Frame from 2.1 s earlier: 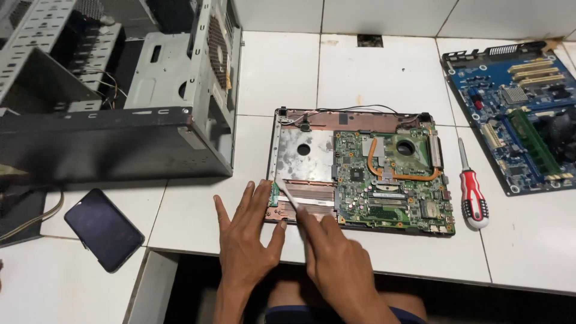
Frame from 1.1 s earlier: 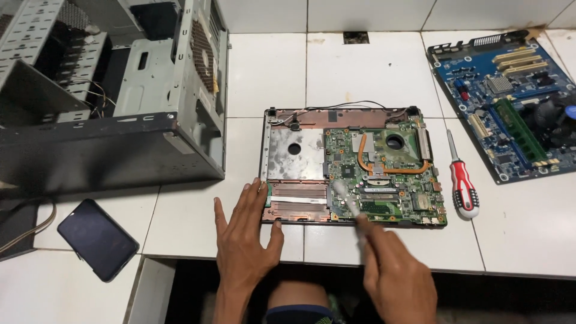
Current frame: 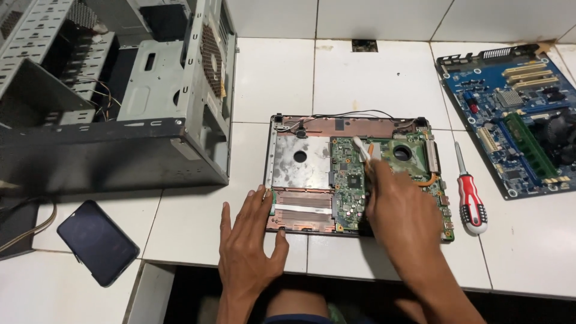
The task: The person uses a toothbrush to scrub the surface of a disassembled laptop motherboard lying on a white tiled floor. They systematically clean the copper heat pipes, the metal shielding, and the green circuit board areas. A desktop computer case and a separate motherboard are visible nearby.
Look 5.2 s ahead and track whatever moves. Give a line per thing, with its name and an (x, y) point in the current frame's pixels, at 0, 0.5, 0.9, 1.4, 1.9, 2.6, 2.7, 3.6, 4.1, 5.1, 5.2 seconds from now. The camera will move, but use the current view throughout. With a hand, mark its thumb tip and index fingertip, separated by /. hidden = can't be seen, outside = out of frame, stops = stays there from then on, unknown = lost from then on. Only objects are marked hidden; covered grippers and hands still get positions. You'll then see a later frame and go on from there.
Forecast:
white and purple toothbrush: (370, 165) (378, 153) (371, 163) (404, 228) (434, 240) (394, 252) (405, 237) (395, 238) (391, 229) (409, 269) (447, 267)
left hand: (278, 230)/(270, 193) (278, 232)/(269, 193) (278, 232)/(270, 195) (279, 230)/(270, 194) (279, 230)/(269, 194) (295, 238)/(284, 205) stops
right hand: (375, 185)/(377, 168) (385, 168)/(381, 156) (376, 180)/(374, 168) (421, 260)/(408, 227) (447, 262)/(442, 242) (399, 282)/(395, 251) (416, 265)/(409, 238) (415, 265)/(401, 240) (408, 257)/(396, 225) (418, 292)/(408, 269) (475, 312)/(457, 262)

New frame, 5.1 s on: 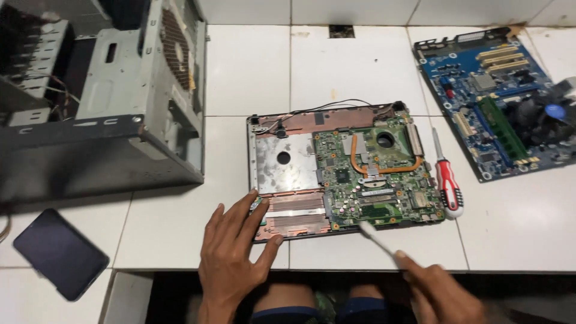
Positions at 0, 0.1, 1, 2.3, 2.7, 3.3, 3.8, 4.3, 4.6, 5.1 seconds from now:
white and purple toothbrush: (395, 257) (432, 251) (422, 235) (427, 240) (427, 236) (437, 219) (433, 213) (452, 247) (452, 249) (464, 255)
open laptop base with green motherboard: (342, 169) (344, 168) (346, 169) (339, 165) (340, 167) (333, 176) stops
left hand: (279, 233)/(268, 202) (280, 233)/(268, 201) (284, 234)/(272, 202) (359, 222)/(345, 185) (357, 222)/(344, 185) (342, 234)/(333, 201) stops
right hand: (405, 278)/(394, 257) (459, 292)/(441, 246) (429, 274)/(428, 236) (445, 269)/(438, 240) (446, 269)/(432, 256) (460, 245)/(445, 216) (454, 237)/(441, 211) (473, 280)/(463, 244) (473, 283)/(463, 246) (493, 271)/(485, 254)

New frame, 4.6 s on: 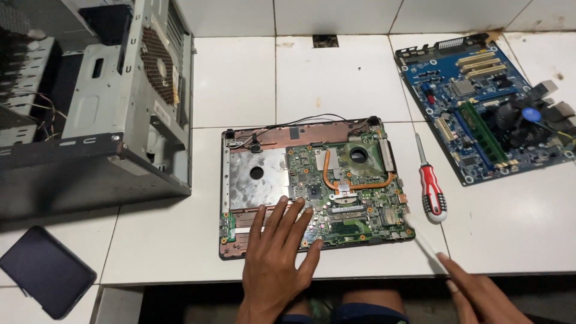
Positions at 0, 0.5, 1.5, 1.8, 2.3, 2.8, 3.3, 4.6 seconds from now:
white and purple toothbrush: (435, 255) (446, 261) (394, 257) (361, 258) (319, 259) (262, 251) (248, 252) (323, 219)
left hand: (321, 239)/(312, 212) (320, 241)/(311, 213) (320, 241)/(310, 213) (315, 240)/(310, 212) (238, 238)/(224, 207) (220, 244)/(220, 209) (219, 242)/(212, 209) (356, 296)/(365, 306)
right hand: (455, 288)/(445, 252) (473, 276)/(465, 260) (410, 270)/(402, 256) (382, 272)/(370, 257) (345, 275)/(325, 255) (287, 275)/(267, 256) (263, 272)/(253, 249) (331, 249)/(324, 224)

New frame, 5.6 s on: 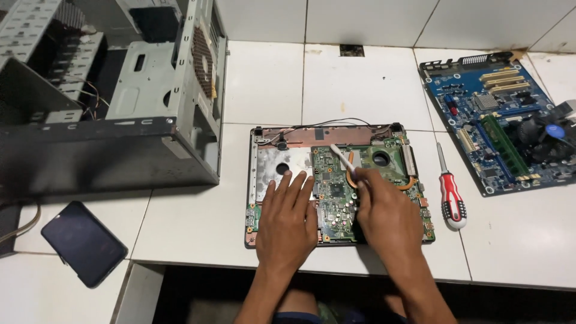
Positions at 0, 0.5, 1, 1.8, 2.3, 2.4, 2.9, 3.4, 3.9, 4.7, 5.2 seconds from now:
white and purple toothbrush: (354, 172) (357, 158) (363, 206) (406, 241) (448, 262) (464, 261) (432, 247) (445, 242) (444, 232) (406, 236) (373, 244)
right hand: (360, 188)/(356, 178) (364, 165)/(361, 160) (374, 229)/(368, 207) (421, 268)/(415, 248) (474, 296)/(455, 262) (483, 289)/(465, 256) (453, 276)/(439, 248) (456, 269)/(448, 242) (462, 265)/(451, 229) (423, 262)/(414, 233) (386, 263)/(382, 239)

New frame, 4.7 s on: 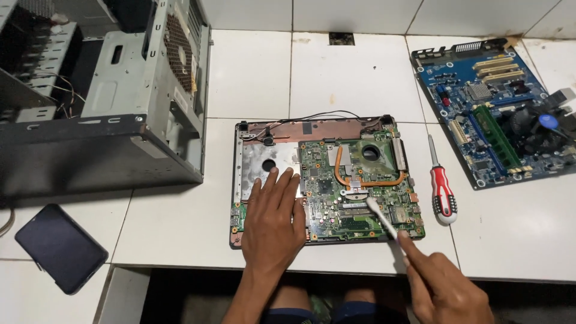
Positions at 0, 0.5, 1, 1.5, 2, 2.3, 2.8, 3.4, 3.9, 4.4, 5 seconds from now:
white and purple toothbrush: (395, 235) (362, 244) (363, 237) (354, 240) (339, 248) (324, 255) (319, 235) (314, 189) (336, 181) (350, 201) (347, 223)
right hand: (412, 261)/(403, 232) (375, 263)/(370, 239) (381, 257)/(372, 228) (371, 258)/(362, 230) (353, 263)/(344, 244) (337, 288)/(333, 252) (318, 264)/(322, 226) (313, 222)/(318, 190) (336, 208)/(334, 179) (355, 233)/(345, 202) (366, 254)/(353, 222)

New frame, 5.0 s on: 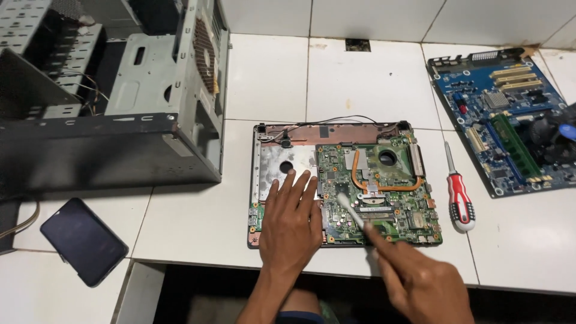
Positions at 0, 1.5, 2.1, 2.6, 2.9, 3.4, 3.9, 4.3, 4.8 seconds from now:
white and purple toothbrush: (364, 226) (389, 258) (405, 229) (427, 247) (412, 284) (450, 249) (444, 222) (429, 224) (460, 225)
left hand: (316, 203)/(316, 178) (316, 202)/(316, 177) (317, 202)/(317, 179) (316, 202)/(317, 178) (318, 202)/(318, 179) (317, 202)/(318, 178) (318, 203)/(318, 179) (317, 203)/(318, 179) (310, 208)/(319, 193)
right hand: (383, 258)/(370, 225) (410, 275)/(403, 252) (414, 261)/(406, 231) (438, 272)/(428, 244) (423, 315)/(418, 277) (461, 279)/(455, 248) (465, 264)/(448, 229) (460, 262)/(441, 222) (454, 246)/(474, 214)

